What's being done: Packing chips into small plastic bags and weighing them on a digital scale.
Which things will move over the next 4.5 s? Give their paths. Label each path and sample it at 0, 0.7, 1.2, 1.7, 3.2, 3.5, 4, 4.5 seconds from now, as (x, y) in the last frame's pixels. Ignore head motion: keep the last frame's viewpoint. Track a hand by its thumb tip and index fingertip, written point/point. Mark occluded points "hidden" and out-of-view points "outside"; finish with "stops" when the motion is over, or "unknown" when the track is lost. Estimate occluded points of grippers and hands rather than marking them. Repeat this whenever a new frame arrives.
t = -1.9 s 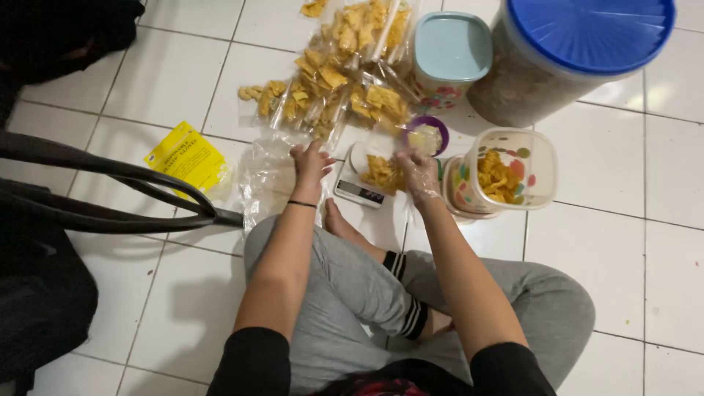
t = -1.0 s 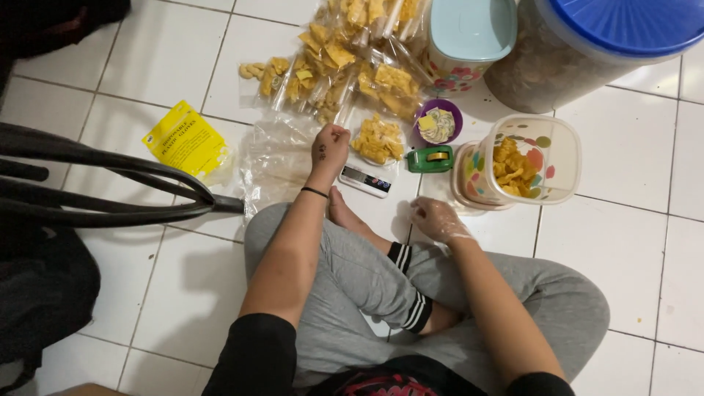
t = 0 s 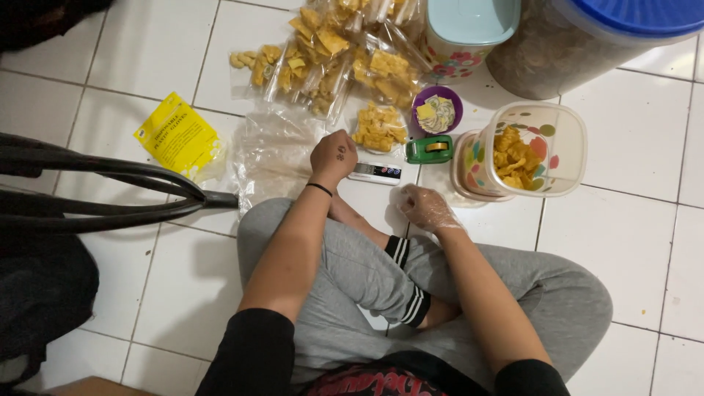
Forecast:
small clear plastic bag of chips: (381, 126) (379, 127) (430, 161) (507, 188) (484, 201) (433, 183) (392, 160) (383, 133)
left hand: (349, 144)/(349, 152) (356, 142)/(350, 134) (423, 168)/(409, 144) (489, 176)/(480, 175) (467, 166)/(477, 172) (424, 168)/(429, 179) (378, 140)/(387, 152) (346, 113)/(337, 110)
right hand: (405, 209)/(404, 194) (400, 123)/(404, 123) (460, 165)/(456, 169) (537, 208)/(528, 202) (513, 208)/(507, 213) (481, 195)/(526, 175) (416, 132)/(421, 148) (397, 118)/(393, 130)

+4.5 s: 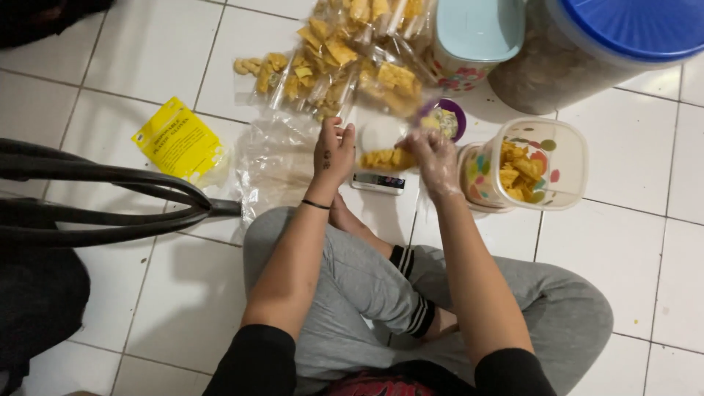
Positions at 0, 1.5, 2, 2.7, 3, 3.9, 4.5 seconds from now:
small clear plastic bag of chips: (388, 147) (381, 138) (381, 138) (381, 138) (386, 145) (512, 207) (508, 211)
left hand: (352, 127)/(342, 122) (357, 188)/(363, 178) (355, 184)/(356, 177) (375, 182)/(373, 171) (370, 157)/(364, 149) (501, 192)/(481, 197) (508, 188)/(492, 186)
right hand: (405, 134)/(400, 146) (420, 209)/(419, 204) (417, 209)/(417, 204) (404, 150)/(423, 141) (400, 141)/(405, 144) (522, 223)/(520, 220) (519, 219)/(512, 221)

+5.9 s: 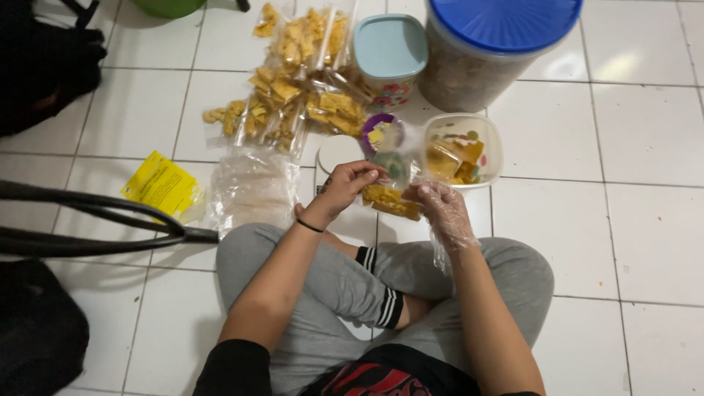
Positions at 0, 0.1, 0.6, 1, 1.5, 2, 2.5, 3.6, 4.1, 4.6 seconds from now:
small clear plastic bag of chips: (396, 187) (387, 186) (335, 154) (335, 156) (335, 155) (335, 155) (335, 155) (336, 161) (383, 174) (459, 181)
left hand: (379, 172)/(387, 169) (369, 172)/(377, 169) (295, 150)/(297, 150) (305, 159)/(308, 157) (314, 164)/(315, 165) (317, 169)/(318, 171) (317, 171)/(317, 171) (310, 165)/(312, 167) (360, 172)/(363, 172) (444, 177)/(438, 171)
right hand: (424, 189)/(416, 187) (413, 190)/(409, 185) (348, 141)/(349, 143) (355, 146)/(367, 132) (372, 200)/(373, 195) (371, 196)/(371, 195) (369, 170)/(364, 165) (346, 156)/(349, 157) (398, 166)/(392, 176) (464, 194)/(464, 185)

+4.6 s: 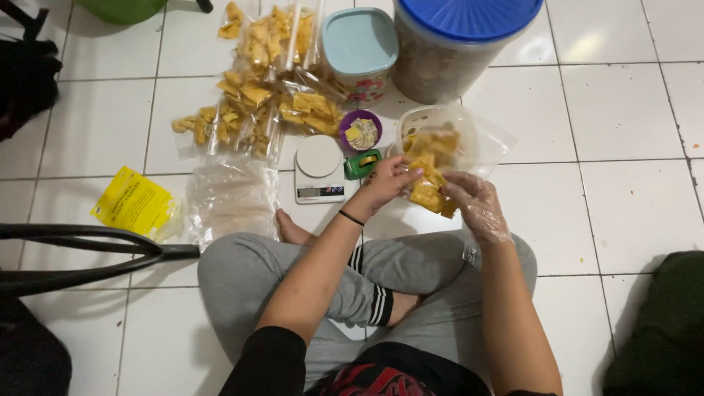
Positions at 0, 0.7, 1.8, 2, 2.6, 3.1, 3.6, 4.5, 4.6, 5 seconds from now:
small clear plastic bag of chips: (438, 174) (437, 180) (371, 171) (342, 164) (318, 156) (318, 156) (318, 156) (314, 158) (317, 160) (329, 168)
left hand: (423, 171)/(417, 164) (423, 169)/(420, 175) (302, 167)/(308, 163) (283, 161)/(285, 160) (287, 168)/(292, 170) (294, 173)/(297, 175) (298, 173)/(301, 174) (294, 154)/(307, 167) (306, 154)/(315, 165) (316, 157)/(323, 163)
right hand: (443, 187)/(443, 177) (451, 184)/(448, 186) (375, 169)/(374, 164) (341, 155)/(343, 150) (373, 207)/(375, 199) (369, 208)/(369, 202) (346, 173)/(356, 160) (308, 181)/(311, 183) (305, 193)/(313, 191) (407, 149)/(409, 146)

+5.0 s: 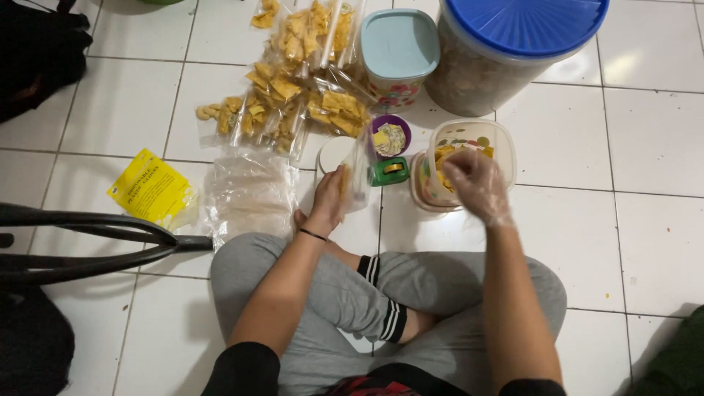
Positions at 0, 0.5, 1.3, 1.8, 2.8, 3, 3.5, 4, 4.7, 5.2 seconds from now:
small clear plastic bag of chips: (354, 176) (360, 180) (361, 178) (355, 178) (346, 159) (346, 159) (346, 159) (346, 159) (343, 162) (350, 174)
yellow chip piece: hidden hidden (444, 147) (353, 190) hidden hidden hidden hidden hidden hidden
left hand: (342, 164)/(348, 171) (343, 166)/(347, 173) (341, 163)/(344, 168) (334, 160)/(338, 167) (320, 162)/(314, 166) (325, 159)/(327, 156) (321, 167)/(320, 170) (325, 172)/(323, 172) (326, 174)/(322, 173) (337, 154)/(322, 155)
right hand: (441, 168)/(443, 164) (447, 171)/(442, 168) (457, 149)/(455, 144) (373, 174)/(375, 162) (368, 146)/(376, 119) (389, 211)/(388, 199) (400, 231)/(399, 221) (382, 212)/(385, 200) (359, 154)/(369, 151) (366, 173)/(363, 172)

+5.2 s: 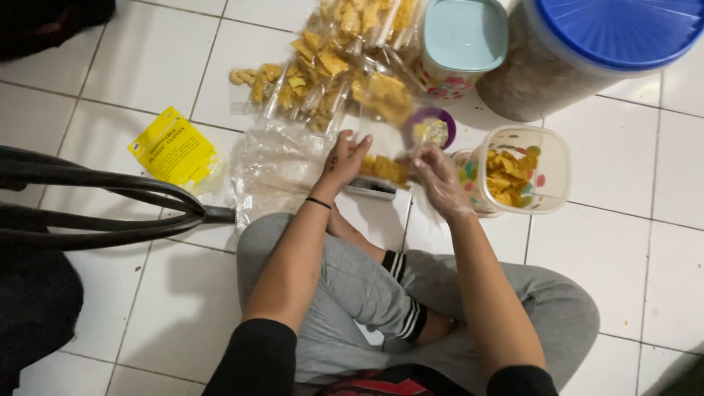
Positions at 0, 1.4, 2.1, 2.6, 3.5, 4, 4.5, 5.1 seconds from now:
small clear plastic bag of chips: (385, 160) (507, 200) (498, 211) (421, 174) (401, 173) stops
left hand: (372, 136)/(352, 135) (507, 196)/(502, 185) (488, 204)/(499, 183) (376, 150)/(386, 165) (387, 148)/(387, 159) stops
right hand: (408, 161)/(404, 160) (543, 207)/(522, 210) (540, 208)/(546, 207) (455, 179)/(453, 174) (492, 196)/(485, 181) (473, 201)/(481, 175) stops

